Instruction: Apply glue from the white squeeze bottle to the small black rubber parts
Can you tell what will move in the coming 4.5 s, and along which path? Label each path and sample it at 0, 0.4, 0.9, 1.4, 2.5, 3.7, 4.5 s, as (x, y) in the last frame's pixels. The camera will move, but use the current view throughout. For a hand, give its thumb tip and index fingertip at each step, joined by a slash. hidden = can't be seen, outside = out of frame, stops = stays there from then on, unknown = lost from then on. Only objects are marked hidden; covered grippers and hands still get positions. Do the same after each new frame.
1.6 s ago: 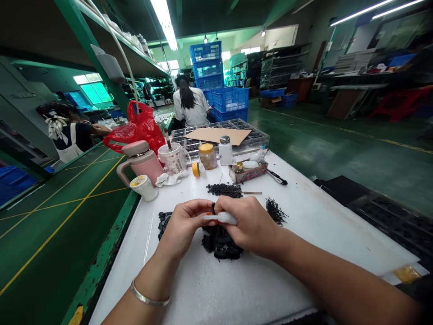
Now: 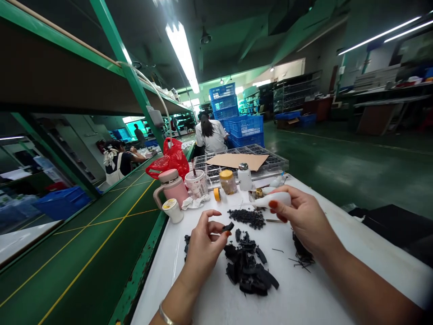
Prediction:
white squeeze glue bottle: (276, 200) (275, 204) (267, 211) (266, 211) (254, 230) (261, 221) (257, 228)
small black rubber part: (228, 227) (232, 232) (235, 237) (234, 237) (234, 231) (240, 233) (239, 233)
left hand: (229, 231)/(221, 216) (231, 237)/(224, 214) (234, 241)/(229, 216) (233, 242)/(230, 217) (235, 235)/(220, 206) (237, 233)/(237, 225) (243, 241)/(244, 239)
right hand: (268, 202)/(269, 198) (271, 203)/(267, 203) (261, 210)/(262, 212) (261, 209)/(262, 213) (238, 237)/(238, 241) (242, 225)/(246, 231) (238, 234)/(244, 239)

